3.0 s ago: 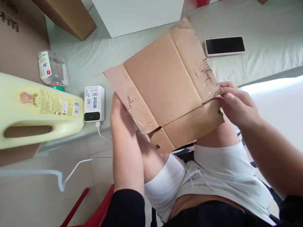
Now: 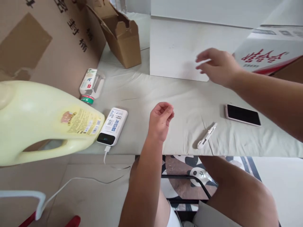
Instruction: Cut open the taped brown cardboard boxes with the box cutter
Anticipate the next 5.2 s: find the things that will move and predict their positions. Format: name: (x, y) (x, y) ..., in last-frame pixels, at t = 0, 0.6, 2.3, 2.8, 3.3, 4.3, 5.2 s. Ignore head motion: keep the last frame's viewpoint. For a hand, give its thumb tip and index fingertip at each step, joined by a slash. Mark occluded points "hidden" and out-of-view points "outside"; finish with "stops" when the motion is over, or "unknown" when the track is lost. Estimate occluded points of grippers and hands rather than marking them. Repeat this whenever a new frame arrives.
brown cardboard box with torn flaps: (121, 37) (125, 48) (156, 107) (190, 113) (179, 116) (184, 116) (184, 118)
left hand: (174, 105)/(169, 107) (149, 103)/(151, 111) unknown
right hand: (200, 68)/(195, 61) (122, 43)/(120, 39) (200, 132)/(198, 133) (247, 139)/(270, 116) unknown

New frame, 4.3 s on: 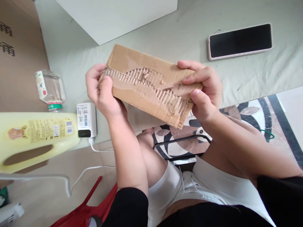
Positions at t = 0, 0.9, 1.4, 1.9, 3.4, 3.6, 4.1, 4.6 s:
left hand: (108, 82)/(101, 70) (110, 86)/(115, 74) (109, 86)/(116, 73) (108, 85)/(116, 73) (108, 88)/(116, 74) stops
right hand: (192, 98)/(182, 85) (195, 94)/(182, 86) (198, 95)/(180, 84) (184, 103)/(166, 95) (195, 89)/(183, 106) (203, 93)/(185, 111) (194, 96)/(183, 112) (196, 97)/(185, 109)

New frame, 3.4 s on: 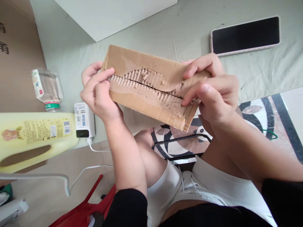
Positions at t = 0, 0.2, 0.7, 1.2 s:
right hand: (196, 89)/(183, 108) (205, 94)/(185, 113) (195, 97)/(183, 113) (198, 98)/(185, 110)

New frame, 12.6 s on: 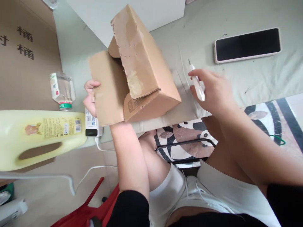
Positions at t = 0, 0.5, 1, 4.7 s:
brown cardboard box with torn flaps: hidden (150, 66) (155, 66) (137, 57)
white box cutter: (196, 82) (186, 105) stops
right hand: (192, 87)/(187, 77) (185, 91)/(179, 92) (192, 85)/(199, 61) (223, 61)/(203, 70)

